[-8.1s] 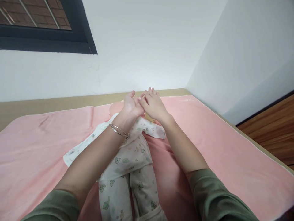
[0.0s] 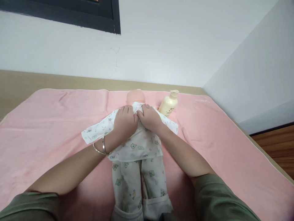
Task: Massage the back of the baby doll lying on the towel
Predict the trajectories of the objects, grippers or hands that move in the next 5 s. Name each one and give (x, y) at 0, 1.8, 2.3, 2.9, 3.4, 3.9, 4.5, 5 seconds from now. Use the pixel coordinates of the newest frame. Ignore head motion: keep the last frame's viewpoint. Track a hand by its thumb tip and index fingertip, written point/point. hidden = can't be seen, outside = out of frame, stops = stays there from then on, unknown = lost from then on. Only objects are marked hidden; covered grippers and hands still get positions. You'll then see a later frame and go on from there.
right hand: (139, 111)/(140, 110) (139, 111)/(141, 109) (139, 114)/(140, 107) (137, 116)/(140, 107) (139, 112)/(142, 107) (138, 112)/(141, 103) stops

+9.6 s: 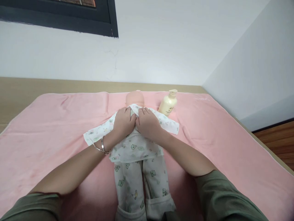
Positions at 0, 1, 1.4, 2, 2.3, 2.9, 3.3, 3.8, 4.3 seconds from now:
left hand: (132, 114)/(133, 117) (131, 113)/(133, 110) (130, 114)/(132, 107) (130, 114)/(132, 107) (131, 115)/(132, 108) (131, 114)/(135, 111) (142, 101)/(144, 99) (157, 80)/(166, 85) (158, 82)/(167, 86)
right hand: (137, 116)/(137, 111) (136, 113)/(138, 106) (140, 109)/(137, 101) (136, 115)/(131, 108) (137, 115)/(132, 105) (134, 118)/(130, 109) (154, 103)/(147, 97) (165, 91)/(166, 84) (167, 93)/(166, 89)

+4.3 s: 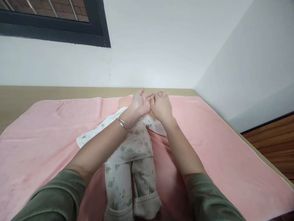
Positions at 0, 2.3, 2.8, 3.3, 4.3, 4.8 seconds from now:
left hand: (145, 88)/(154, 92) (164, 148)/(154, 126) (116, 139)/(141, 122) (128, 139)/(130, 111) (117, 114)/(122, 109) (118, 117)/(122, 113)
right hand: (153, 98)/(154, 94) (142, 155)/(100, 152) (97, 163)/(105, 115) (86, 198)/(77, 153) (126, 121)/(119, 116) (127, 120)/(127, 111)

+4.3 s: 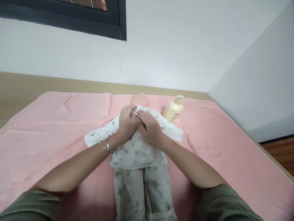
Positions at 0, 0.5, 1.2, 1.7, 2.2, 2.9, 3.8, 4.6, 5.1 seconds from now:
left hand: (131, 113)/(137, 108) (132, 117)/(136, 113) (133, 116)/(136, 112) (132, 115)/(136, 113) (132, 117)/(135, 112) (132, 117)/(135, 111) (133, 117)/(131, 106) (138, 120)/(141, 113) (141, 125)/(141, 114)
right hand: (141, 122)/(134, 116) (142, 121)/(141, 111) (139, 123)/(139, 109) (138, 124)/(133, 116) (140, 128)/(141, 115) (138, 128)/(136, 116) (143, 118)/(146, 108) (142, 122)/(144, 110) (144, 115)/(146, 107)

